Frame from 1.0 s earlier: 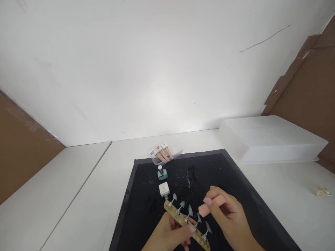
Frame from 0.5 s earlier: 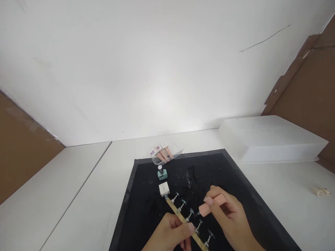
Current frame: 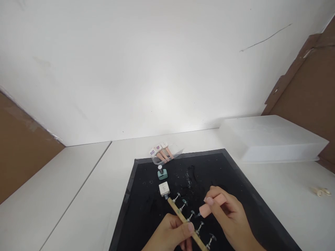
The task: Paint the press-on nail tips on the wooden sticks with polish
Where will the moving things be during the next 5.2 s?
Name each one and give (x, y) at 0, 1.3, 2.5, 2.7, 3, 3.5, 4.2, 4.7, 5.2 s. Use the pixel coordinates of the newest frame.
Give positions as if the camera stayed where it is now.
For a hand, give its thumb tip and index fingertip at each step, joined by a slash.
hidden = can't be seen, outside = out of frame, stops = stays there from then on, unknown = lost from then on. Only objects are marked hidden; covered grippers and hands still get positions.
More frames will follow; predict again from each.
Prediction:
left hand: (193, 222)/outside (196, 228)/(194, 222) (204, 238)/(209, 224) (208, 250)/(210, 227) (208, 249)/(209, 224) outside/(210, 224) (203, 241)/(207, 225) (194, 225)/(192, 214) (200, 233)/(201, 218)

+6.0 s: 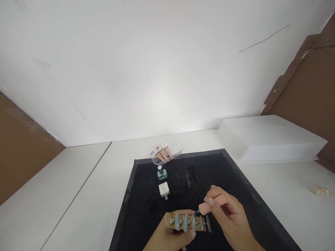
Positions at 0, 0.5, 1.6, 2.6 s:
left hand: (196, 230)/(195, 215) (206, 241)/(207, 219) (191, 219)/(193, 224) (192, 224)/(197, 232)
right hand: (207, 196)/(207, 212) (204, 198)/(206, 220) (209, 198)/(206, 200) (207, 199)/(206, 208)

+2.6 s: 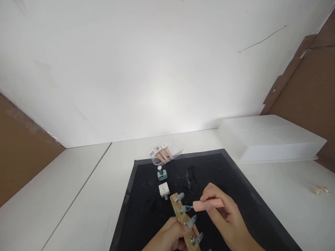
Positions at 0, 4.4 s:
left hand: (190, 225)/(195, 232) (187, 225)/(190, 225)

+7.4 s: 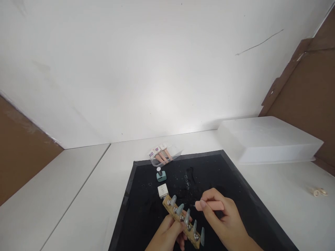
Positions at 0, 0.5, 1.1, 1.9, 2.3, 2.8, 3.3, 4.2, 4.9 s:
nail polish brush with peach handle: (208, 206) (209, 219) (210, 211) (212, 205) (207, 214) (211, 210) (207, 212) stops
left hand: (186, 218)/(187, 221) (189, 217)/(189, 218) (188, 220)/(189, 218) (187, 225)/(189, 217) (192, 221)/(193, 215) (188, 220)/(187, 213) (193, 222)/(193, 215) stops
right hand: (200, 200)/(203, 213) (201, 213)/(203, 224) (202, 204)/(205, 217) (205, 198)/(207, 215) (197, 213)/(203, 225) (201, 204)/(205, 220) (198, 206)/(203, 219) stops

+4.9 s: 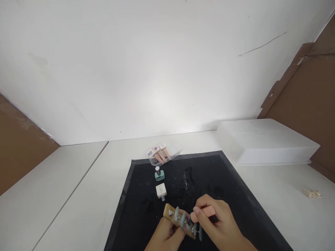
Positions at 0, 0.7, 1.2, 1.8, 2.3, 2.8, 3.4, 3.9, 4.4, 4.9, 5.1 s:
wooden holder with press-on nail tips: (181, 221) (180, 222) (182, 224) (179, 225) (179, 226) (180, 226) (180, 226) (180, 224) (179, 224) (174, 220) (173, 221)
nail polish brush with peach handle: (202, 214) (204, 213) (204, 217) (203, 224) (207, 215) (208, 210) (207, 213) (202, 228) (205, 213) (204, 206) (202, 201)
left hand: (188, 222)/(189, 217) (190, 224)/(188, 218) (188, 230)/(190, 220) (184, 227)/(186, 224) (181, 229)/(188, 223) (182, 234)/(191, 227) (183, 231)/(189, 229) (185, 228)/(187, 225) (184, 230)/(188, 228) (180, 220)/(181, 220) (177, 217)/(179, 227)
right hand: (195, 207)/(198, 220) (197, 204)/(200, 220) (197, 208)/(201, 224) (196, 215)/(197, 228) (201, 205)/(202, 220) (204, 203)/(203, 217) (202, 203)/(204, 219) (194, 221)/(197, 234) (199, 206)/(202, 221) (201, 203)/(199, 209) (201, 200)/(197, 201)

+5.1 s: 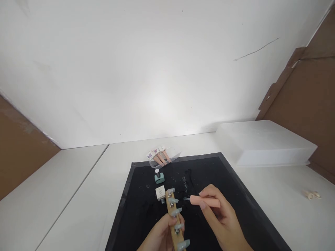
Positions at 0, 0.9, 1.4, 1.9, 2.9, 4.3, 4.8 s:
wooden holder with press-on nail tips: (175, 222) (178, 228) (181, 235) (183, 238) (179, 236) (181, 238) (182, 239)
nail polish brush with peach handle: (203, 202) (201, 194) (205, 198) (206, 211) (207, 209) (207, 214) (207, 214)
left hand: (179, 218)/(182, 228) (183, 243)/(183, 250) (190, 250)/outside outside (187, 250)/outside (193, 246)/outside outside
right hand: (202, 200)/(199, 202) (205, 182)/(200, 190) (209, 187)/(202, 195) (214, 209)/(202, 211) (212, 206)/(203, 210) (215, 213)/(204, 215) (214, 214)/(203, 216)

